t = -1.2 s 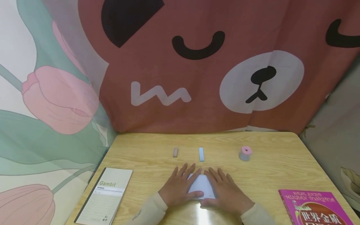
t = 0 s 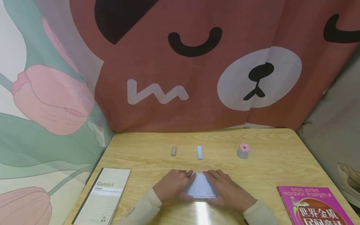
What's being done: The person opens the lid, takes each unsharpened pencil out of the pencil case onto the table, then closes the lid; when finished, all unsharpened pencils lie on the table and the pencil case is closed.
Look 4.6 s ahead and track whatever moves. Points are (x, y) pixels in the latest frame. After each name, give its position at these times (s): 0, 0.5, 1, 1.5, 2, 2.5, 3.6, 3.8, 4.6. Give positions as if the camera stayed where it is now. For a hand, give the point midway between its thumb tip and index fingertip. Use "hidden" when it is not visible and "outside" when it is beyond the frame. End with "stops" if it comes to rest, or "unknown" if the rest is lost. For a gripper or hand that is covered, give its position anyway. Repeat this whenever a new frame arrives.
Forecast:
light blue pencil case: (201, 186) (201, 185) (200, 185) (200, 183) (199, 180) (199, 176) (197, 174) stops
red striped pencil: hidden hidden hidden hidden hidden hidden hidden (197, 175) (240, 175)
left hand: (196, 188) (195, 187) (197, 182) (189, 172) (185, 180) (185, 177) stops
right hand: (207, 186) (207, 186) (205, 183) (206, 169) (204, 164) (207, 177) (211, 183) (214, 180) (255, 178)

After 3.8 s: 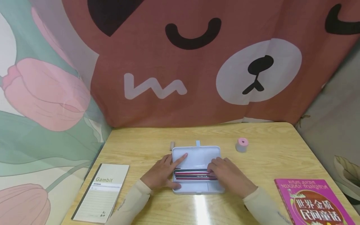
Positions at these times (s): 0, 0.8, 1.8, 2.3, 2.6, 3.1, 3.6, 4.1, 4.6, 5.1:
red striped pencil: (196, 170) (238, 170) (244, 174) stops
magenta striped pencil: hidden hidden hidden hidden hidden (194, 174) (194, 172) (211, 166) (243, 174) (245, 179)
right hand: (213, 174) (253, 172) (249, 161) (218, 171) (206, 173) (203, 175) (207, 174) (224, 168) (255, 177) (253, 181)

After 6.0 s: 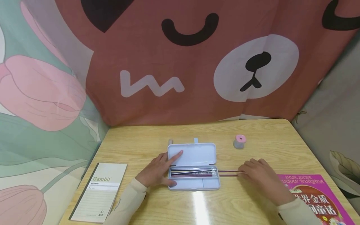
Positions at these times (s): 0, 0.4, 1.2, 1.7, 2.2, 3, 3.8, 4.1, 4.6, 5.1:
dark striped pencil: hidden hidden (194, 170) (221, 170) (246, 180) stops
right hand: (240, 175) (218, 173) (213, 172) (240, 173) (266, 182) (260, 181) (225, 174) (209, 172) stops

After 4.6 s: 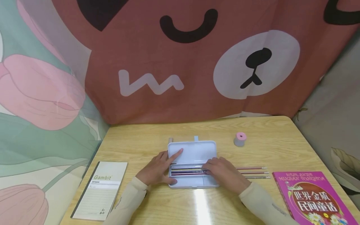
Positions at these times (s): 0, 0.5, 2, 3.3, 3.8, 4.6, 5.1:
dark green pencil: hidden (194, 170) (244, 177) stops
blue striped pencil: hidden hidden (194, 170) (194, 170) (194, 170) (194, 171) (205, 169)
right hand: (207, 171) (209, 171) (262, 184) (225, 173) (209, 172) (210, 174) (221, 168)

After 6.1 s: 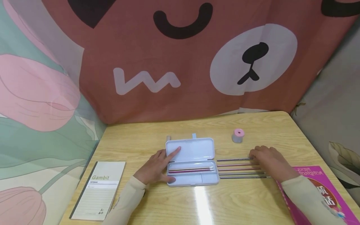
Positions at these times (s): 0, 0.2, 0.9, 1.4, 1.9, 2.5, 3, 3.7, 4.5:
bright red pencil: (192, 171) (192, 171) (192, 171) (192, 171) (192, 172) (197, 162) (236, 150) (239, 156) (239, 156)
right hand: (255, 161) (254, 162) (222, 164) (206, 171) (207, 172) (216, 164) (253, 153) (254, 157) (248, 158)

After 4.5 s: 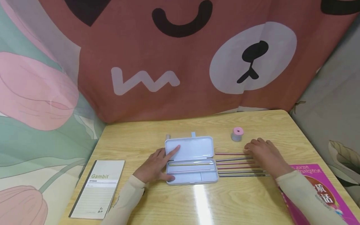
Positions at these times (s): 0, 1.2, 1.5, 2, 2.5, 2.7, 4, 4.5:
yellow striped pencil: (191, 164) (191, 166) (194, 162) (231, 146) (237, 149) stops
right hand: (247, 157) (213, 166) (217, 161) (251, 151) (257, 153) (255, 152) (212, 171) (210, 171)

